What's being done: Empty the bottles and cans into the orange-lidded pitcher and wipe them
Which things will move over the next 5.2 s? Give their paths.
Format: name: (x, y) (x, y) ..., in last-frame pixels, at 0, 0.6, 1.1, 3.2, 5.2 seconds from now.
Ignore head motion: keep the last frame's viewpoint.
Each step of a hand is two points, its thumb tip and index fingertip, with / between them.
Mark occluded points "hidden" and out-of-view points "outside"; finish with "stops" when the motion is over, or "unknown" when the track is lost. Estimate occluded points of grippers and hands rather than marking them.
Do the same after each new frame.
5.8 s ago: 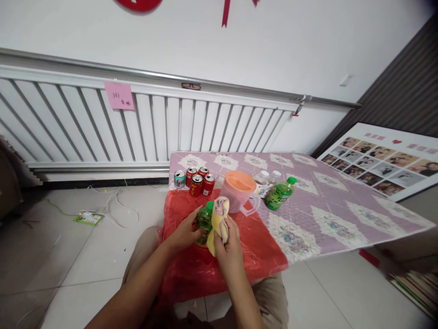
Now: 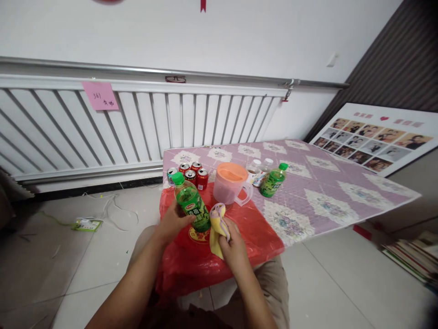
green tea bottle: (192, 204) (189, 202) (193, 208) (265, 185) (263, 181)
yellow cloth: (218, 228) (227, 249) (247, 220) (248, 233) (248, 233)
left hand: (197, 216)/(192, 198) (195, 214)/(186, 196) (197, 220)/(189, 202) (173, 213)/(175, 212) (175, 213)/(177, 211)
right hand: (220, 234)/(219, 217) (233, 238)/(229, 227) (246, 235)/(245, 220) (255, 194)/(263, 191) (269, 204)/(267, 208)

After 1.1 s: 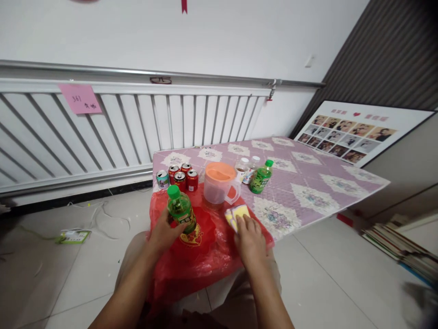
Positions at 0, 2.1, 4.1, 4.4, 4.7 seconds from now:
green tea bottle: (181, 210) (253, 182) (251, 178) stops
yellow cloth: (237, 218) (237, 231) stops
left hand: (186, 222)/(178, 204) (163, 217)/(166, 215) (165, 216)/(168, 214) (166, 214)/(170, 212) (167, 214)/(171, 212)
right hand: (237, 233)/(235, 218) (245, 191)/(252, 188) (258, 200)/(256, 204) (263, 213)/(264, 215) (241, 222)/(244, 217)

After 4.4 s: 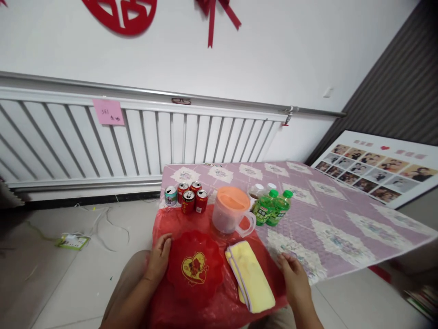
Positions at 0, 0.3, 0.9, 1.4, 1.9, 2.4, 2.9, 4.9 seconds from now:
red drink can: (201, 201) (201, 201) (201, 201) (201, 201) (204, 201) (204, 201) (201, 207) (207, 257)
left hand: (169, 239)/(173, 235) (170, 238)/(173, 235) (171, 235)/(170, 232) (197, 205)/(198, 193) (206, 202)/(206, 194) (203, 206)/(209, 192) (197, 212)/(202, 190) unknown
right hand: (279, 254)/(279, 256) (252, 263)/(255, 256) (235, 240)/(233, 234) (251, 248)/(247, 245) (246, 247)/(242, 245) (245, 247)/(241, 245) (247, 247)/(242, 245) (202, 267)/(213, 241)

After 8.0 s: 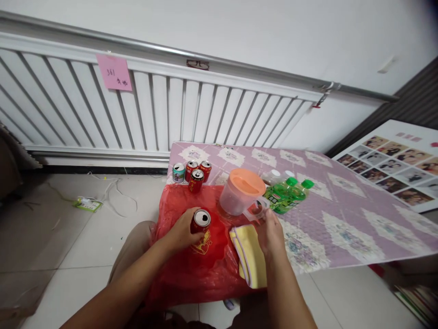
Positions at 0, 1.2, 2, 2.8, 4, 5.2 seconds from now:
orange-lidded pitcher: (241, 193) (259, 197) (257, 220) (245, 225) (240, 221) (239, 219)
right hand: (268, 207)/(259, 207) (303, 193)/(301, 209) (286, 206)/(291, 217) (263, 203)/(271, 214) (248, 201)/(257, 207) (246, 201)/(257, 206)

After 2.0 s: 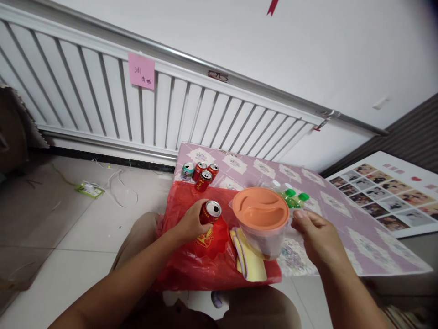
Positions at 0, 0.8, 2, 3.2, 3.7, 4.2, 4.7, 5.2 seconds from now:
orange-lidded pitcher: (262, 220) (246, 221) (236, 216) (234, 213) stops
right hand: (290, 210)/(292, 221) (271, 206)/(276, 216) (259, 203)/(265, 209) (257, 202)/(265, 208) (256, 201)/(263, 207) (254, 202)/(261, 207) stops

